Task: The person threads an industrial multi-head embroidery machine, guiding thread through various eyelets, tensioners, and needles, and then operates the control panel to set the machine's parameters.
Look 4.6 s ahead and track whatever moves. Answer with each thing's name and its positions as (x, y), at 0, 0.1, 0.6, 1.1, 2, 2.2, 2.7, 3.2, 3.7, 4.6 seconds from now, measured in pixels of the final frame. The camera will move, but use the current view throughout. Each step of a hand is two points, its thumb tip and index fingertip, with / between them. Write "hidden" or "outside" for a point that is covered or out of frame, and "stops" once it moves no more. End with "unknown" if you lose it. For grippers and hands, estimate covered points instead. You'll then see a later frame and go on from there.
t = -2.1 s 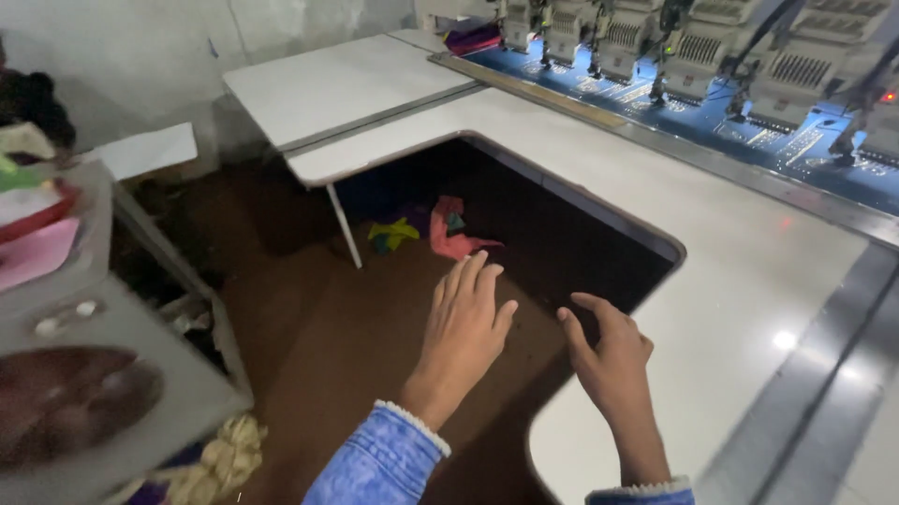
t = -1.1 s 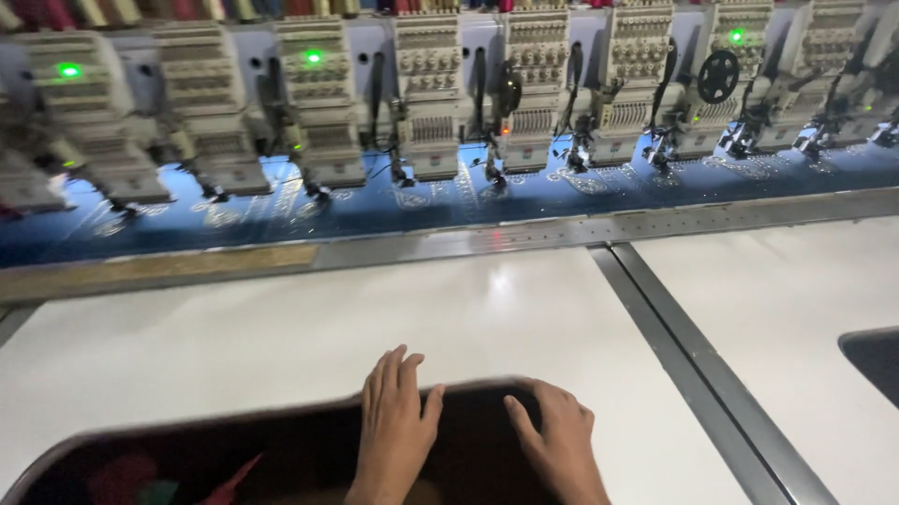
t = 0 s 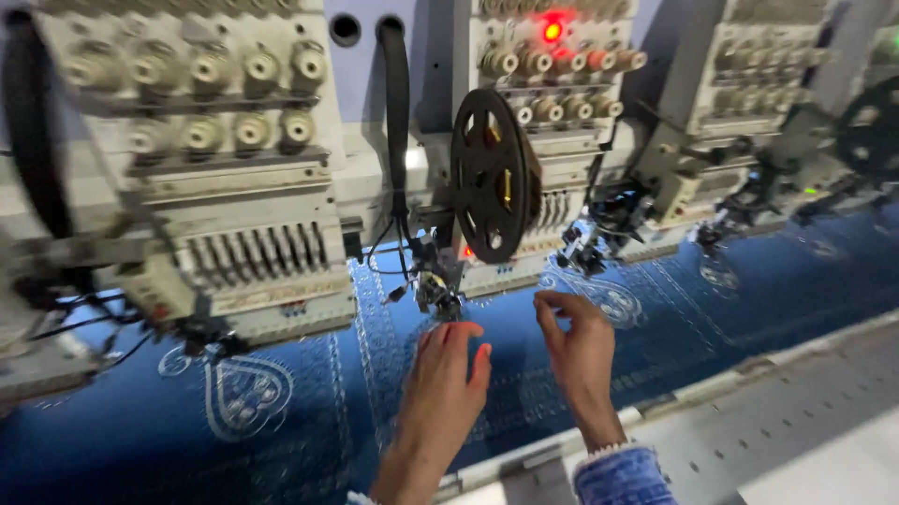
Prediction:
thin embroidery thread: hidden hidden hidden (511, 287) (513, 310) (523, 299) (514, 293) (505, 288) (502, 288) (497, 291)
left hand: (485, 350)/(478, 334) (485, 327)/(485, 322) (503, 304)/(497, 318) (500, 287)/(509, 285) (512, 310)/(520, 305) (527, 296)/(526, 299) (507, 299)/(509, 308) (503, 289)/(507, 294) (495, 296)/(499, 301) (498, 293)/(499, 300)
right hand: (541, 304)/(538, 295) (530, 274)/(529, 269) (512, 274)/(510, 272) (516, 290)/(512, 293) (503, 321)/(507, 320) (516, 313)/(512, 318) (522, 292)/(519, 291) (511, 282)/(511, 280) (511, 274)/(509, 274) (500, 280)/(501, 282)

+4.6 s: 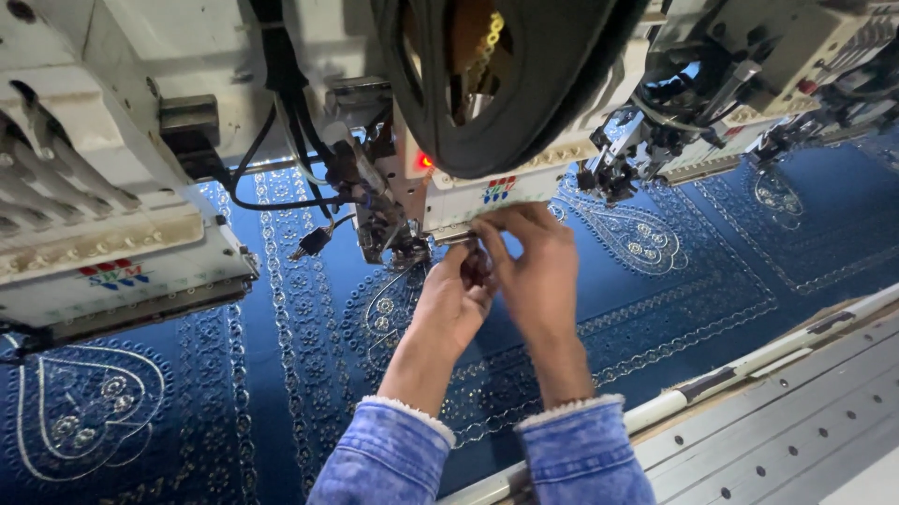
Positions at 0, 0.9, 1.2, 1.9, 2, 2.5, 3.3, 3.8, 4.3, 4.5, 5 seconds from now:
thin embroidery thread: (472, 238) (477, 313) (474, 318) (466, 287) (468, 288) (468, 289) (467, 290) (481, 255) (476, 253) stops
left hand: (475, 239)/(477, 251) (495, 330)/(494, 317) (463, 327)/(479, 336) (444, 271)/(457, 300) (460, 267)/(475, 325) (457, 291)/(464, 293) (441, 268)/(449, 311) (467, 304)/(464, 253) (464, 301)/(466, 247) (470, 301)/(461, 261) (456, 297)/(454, 261)
right hand: (476, 221)/(479, 224) (488, 311)/(480, 291) (486, 270)/(455, 342) (479, 293)/(475, 286) (477, 295)/(474, 287) (479, 295)/(475, 287) (478, 296)/(478, 291) (487, 262)/(494, 266) (483, 258)/(491, 263) (483, 262)/(488, 264) (479, 263)/(484, 260)

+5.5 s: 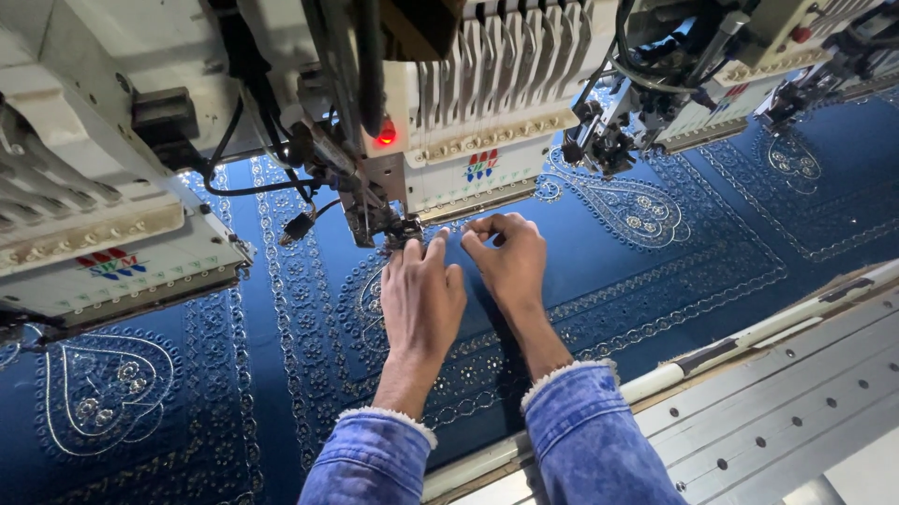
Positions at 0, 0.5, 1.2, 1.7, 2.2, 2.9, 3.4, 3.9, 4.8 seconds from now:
thin embroidery thread: (458, 230) (460, 225) (457, 228) (450, 228) (453, 229) (448, 225) (454, 227) (466, 222) (467, 271)
left hand: (444, 273)/(443, 235) (451, 263)/(444, 239) (447, 261)/(440, 239) (446, 260)/(438, 242) (449, 246)/(445, 235) (444, 243)/(440, 229) (451, 234)/(449, 238) (463, 228)/(448, 231) (454, 277)/(470, 298)
right hand: (468, 236)/(474, 233) (468, 231)/(474, 231) (464, 236)/(471, 226) (459, 231)/(466, 225) (460, 233)/(461, 224) (458, 230)/(465, 225) (464, 232)/(461, 224) (481, 236)/(472, 219) (476, 269)/(472, 278)

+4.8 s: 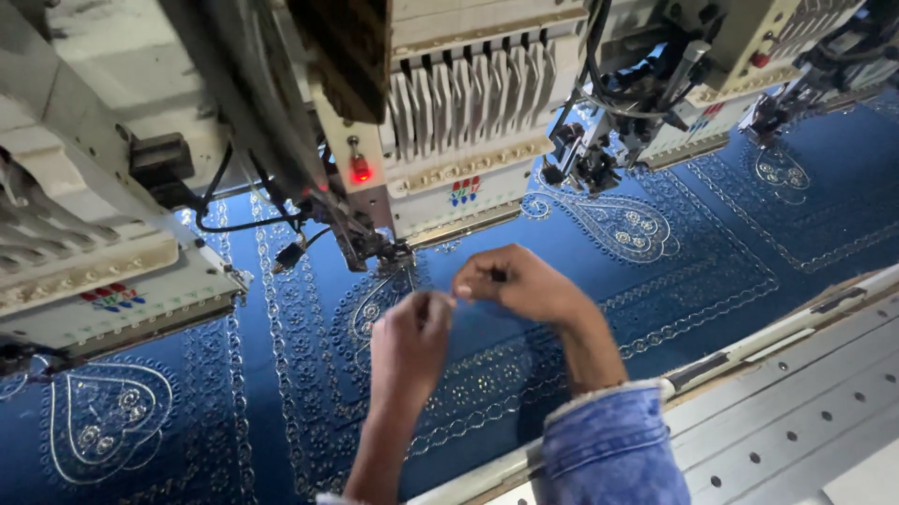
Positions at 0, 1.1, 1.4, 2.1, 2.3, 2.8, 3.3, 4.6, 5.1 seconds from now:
thin embroidery thread: (451, 293) (411, 285) (404, 298) hidden hidden hidden hidden hidden hidden
left hand: (437, 299)/(454, 319) (448, 347)/(462, 350) (448, 347)/(465, 347) unknown
right hand: (459, 291)/(455, 300) (437, 240)/(428, 245) (441, 270)/(431, 281) unknown

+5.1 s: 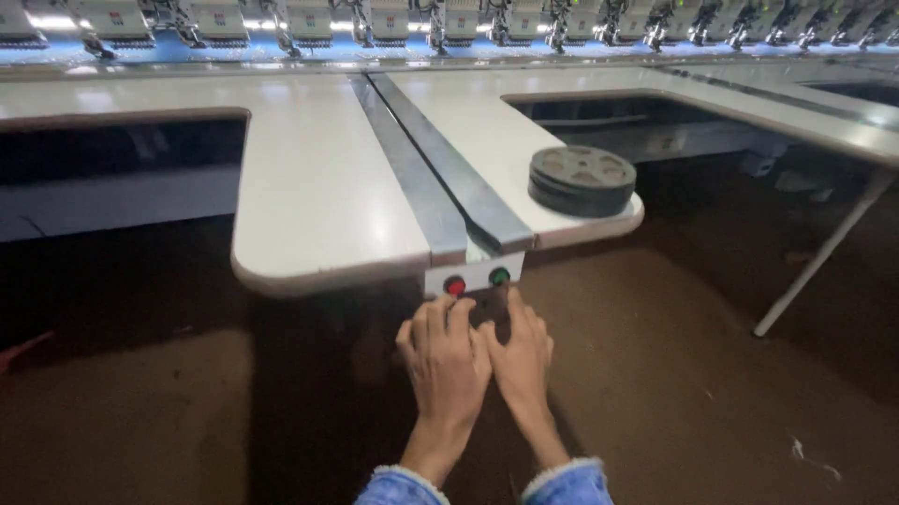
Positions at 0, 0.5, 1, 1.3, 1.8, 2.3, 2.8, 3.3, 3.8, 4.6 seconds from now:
left hand: (476, 332)/(471, 303) (387, 56)/(376, 6) outside outside outside outside outside (309, 10)/(309, 13) (303, 12)/(311, 17) (306, 19)/(313, 26)
right hand: (486, 324)/(511, 288) (458, 94)/(465, 63) outside outside outside outside outside (308, 5)/(312, 7) outside outside

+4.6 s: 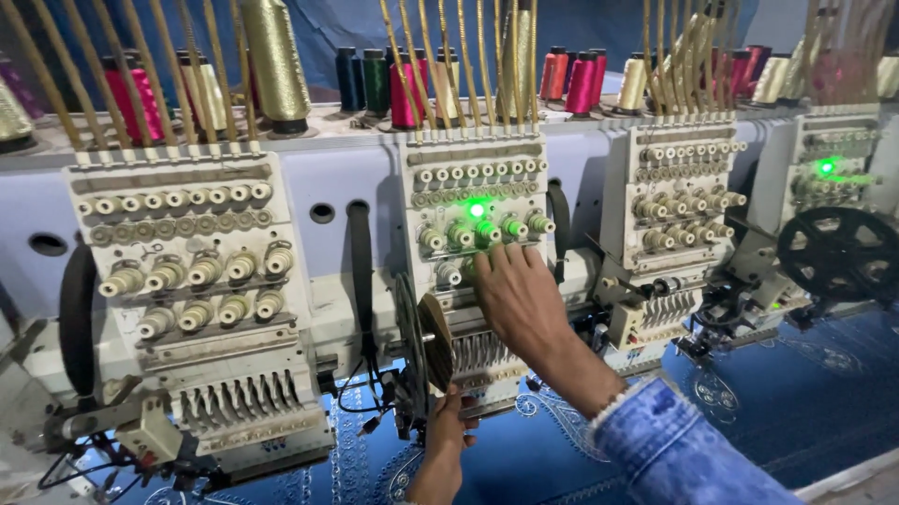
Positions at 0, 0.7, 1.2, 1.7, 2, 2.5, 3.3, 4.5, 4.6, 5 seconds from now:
right hand: (487, 279)/(494, 278) (470, 264)/(491, 291) (465, 272)/(493, 266) (475, 273)/(502, 291) (478, 193)/(464, 159) (471, 182)/(466, 165) (456, 178)/(474, 169) (452, 183)/(483, 167) (456, 183)/(472, 163) (465, 181)/(475, 165)

